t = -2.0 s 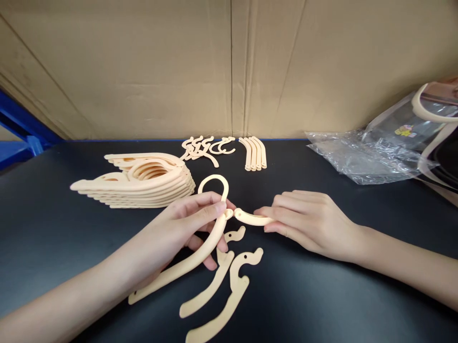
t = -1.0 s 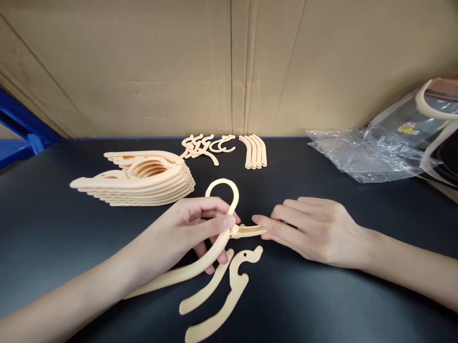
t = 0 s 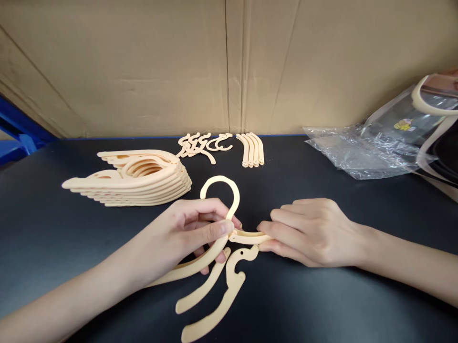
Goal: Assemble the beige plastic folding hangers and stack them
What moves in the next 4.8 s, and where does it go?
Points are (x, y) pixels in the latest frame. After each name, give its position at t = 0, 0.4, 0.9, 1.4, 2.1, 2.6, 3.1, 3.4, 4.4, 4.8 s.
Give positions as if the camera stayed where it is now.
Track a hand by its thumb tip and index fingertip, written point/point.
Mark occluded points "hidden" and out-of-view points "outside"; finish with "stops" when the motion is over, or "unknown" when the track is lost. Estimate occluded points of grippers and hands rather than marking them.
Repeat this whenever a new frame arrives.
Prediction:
beige folding hanger with hook: (218, 245) (220, 244) (232, 235) (259, 233) (272, 204) (274, 203) (273, 203) (273, 204) (265, 190) (268, 189)
beige curved hanger arm: (255, 238) (256, 238) (265, 220) (265, 180) (259, 182) (259, 185) (261, 187) (258, 189) (258, 181) (259, 179)
beige notched hanger extension: (212, 279) (212, 279) (212, 279) (212, 279) (212, 279) (222, 255) (229, 240) (233, 232) (232, 225) (229, 239)
left hand: (239, 223)/(236, 237) (242, 226)/(236, 242) (241, 243)/(229, 245) (245, 257)/(240, 234) (229, 222)/(239, 211) (232, 251)/(237, 233) unknown
right hand: (264, 242)/(269, 233) (263, 242)/(267, 234) (261, 230)/(265, 214) (270, 210)/(265, 208) (288, 191)/(275, 201) (282, 188)/(275, 195) (280, 186)/(268, 187) (274, 189)/(265, 191) (261, 227)/(261, 224) (261, 233)/(263, 228)

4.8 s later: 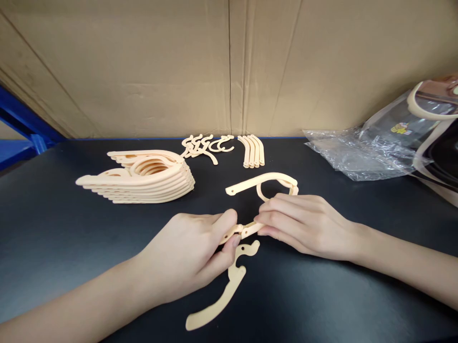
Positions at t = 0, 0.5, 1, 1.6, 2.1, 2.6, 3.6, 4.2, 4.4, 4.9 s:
beige folding hanger with hook: (268, 189) (270, 188) (270, 191) (269, 192) (273, 220) (272, 220) (269, 220) (260, 218) (255, 220) (242, 212)
beige curved hanger arm: (259, 179) (259, 178) (260, 181) (261, 183) (255, 190) (255, 184) (255, 180) (253, 194) (255, 197) (251, 200)
beige notched hanger extension: (230, 233) (232, 233) (235, 231) (192, 228) (153, 226) (236, 192) (258, 219) (238, 207) (235, 205) (232, 198)
left hand: (231, 234)/(220, 249) (248, 241)/(222, 244) (251, 243)/(220, 246) (235, 233)/(220, 246) (218, 243)/(217, 251) (218, 229)/(236, 227) (228, 240)/(243, 236) (217, 214)/(237, 208) (220, 210)/(231, 204) (235, 226)/(240, 206)
right hand: (261, 230)/(262, 226) (259, 228)/(262, 230) (259, 232)/(259, 229) (260, 235)/(259, 230) (269, 196)/(268, 201) (270, 192)/(261, 196) (276, 193)/(259, 193) (277, 197)/(254, 203) (272, 200)/(252, 203) (263, 234)/(242, 226)

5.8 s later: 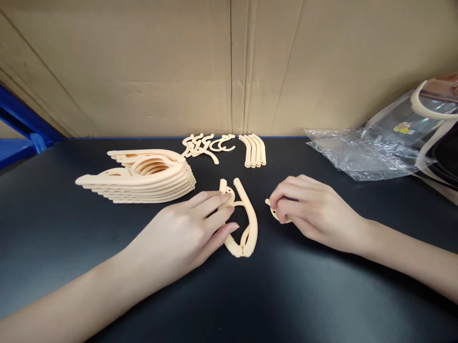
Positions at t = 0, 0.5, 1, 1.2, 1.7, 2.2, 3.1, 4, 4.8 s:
beige folding hanger with hook: (240, 223) (219, 251) (216, 239) (239, 243) (230, 240) (232, 242) (207, 209) (240, 244) (229, 246)
beige curved hanger arm: (250, 213) (237, 263) (229, 249) (241, 243) (239, 238) (241, 241) (246, 239) (247, 243) (239, 258)
beige notched hanger extension: (274, 212) (268, 200) (282, 211) (272, 207) (267, 211) (263, 227) (264, 233) (275, 233) (271, 222)
left hand: (235, 225)/(237, 210) (208, 218)/(228, 216) (210, 219)/(229, 214) (241, 239)/(251, 224) (241, 241)/(240, 244) (249, 243)/(254, 229) (247, 244)/(254, 240) (241, 235)/(245, 223) (228, 218)/(230, 207)
right hand: (285, 205)/(284, 225) (272, 234)/(254, 230) (271, 216)/(281, 210) (276, 207)/(279, 215) (277, 215)/(263, 215) (268, 231)/(264, 241) (268, 239)/(262, 245) (272, 234)/(266, 234) (262, 262)/(265, 224)

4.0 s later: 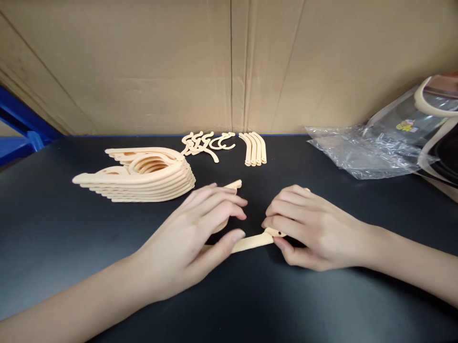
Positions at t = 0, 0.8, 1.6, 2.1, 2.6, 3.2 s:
beige folding hanger with hook: (240, 244) (229, 245) (234, 227) (256, 228) (257, 237) (240, 216)
beige curved hanger arm: (247, 243) (239, 257) (249, 241) (274, 223) (275, 222) (254, 193)
beige notched hanger extension: hidden (229, 192) (227, 187) (238, 207) (234, 229) (223, 225)
beige notched hanger extension: (276, 232) (271, 222) (264, 210) (259, 204) (247, 212) hidden
left hand: (241, 234)/(245, 222) (228, 218)/(229, 206) (200, 210)/(233, 198) (227, 224)/(250, 214) (241, 251)/(254, 201) (238, 235)/(242, 188)
right hand: (273, 233)/(266, 233) (263, 261)/(265, 224) (277, 228)/(259, 231) (272, 205)/(265, 205) (275, 217)/(252, 210) (266, 213)/(284, 226)

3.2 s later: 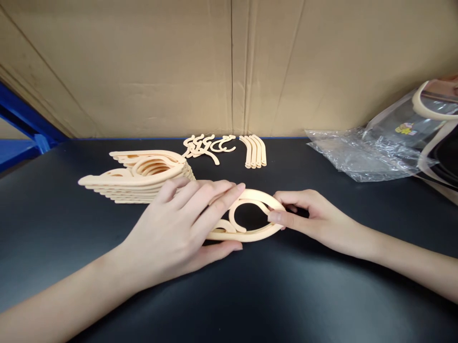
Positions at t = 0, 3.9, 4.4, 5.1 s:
beige folding hanger with hook: (240, 217) hidden hidden (136, 169)
right hand: (266, 214)/(284, 228) (272, 195)/(269, 206) (272, 196)/(269, 208) (268, 204)/(266, 215)

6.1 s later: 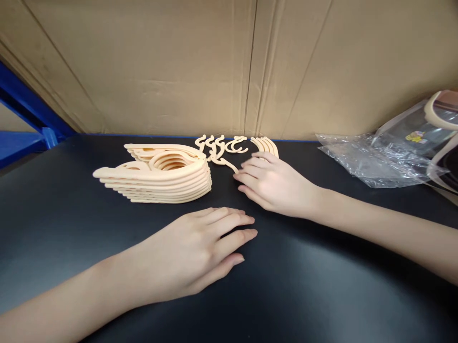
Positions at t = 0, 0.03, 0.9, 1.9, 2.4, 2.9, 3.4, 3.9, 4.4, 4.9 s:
beige notched hanger extension: (225, 162) (229, 167) (262, 215) (274, 239) (264, 227) (264, 230) (263, 228) (258, 235) stops
beige notched hanger extension: (220, 146) (220, 146) (220, 146) (245, 180) (274, 218) (270, 221) (268, 221) (264, 232) (264, 235) (264, 235)
left hand: (242, 254)/(258, 237) (242, 254)/(258, 237) (242, 252)/(260, 237) (248, 263)/(262, 235) (242, 238)/(254, 223) (241, 236)/(255, 224) (235, 231)/(245, 221) (231, 230)/(249, 217) (229, 221)/(239, 219) (231, 228)/(225, 241)
right hand: (239, 186)/(237, 181) (243, 189)/(240, 185) (241, 190)/(252, 200) (258, 195)/(245, 195) (309, 258)/(285, 251) (299, 259)/(282, 258) (295, 260)/(278, 258) (291, 279)/(267, 272) (278, 212)/(262, 201) (236, 151)/(236, 149)

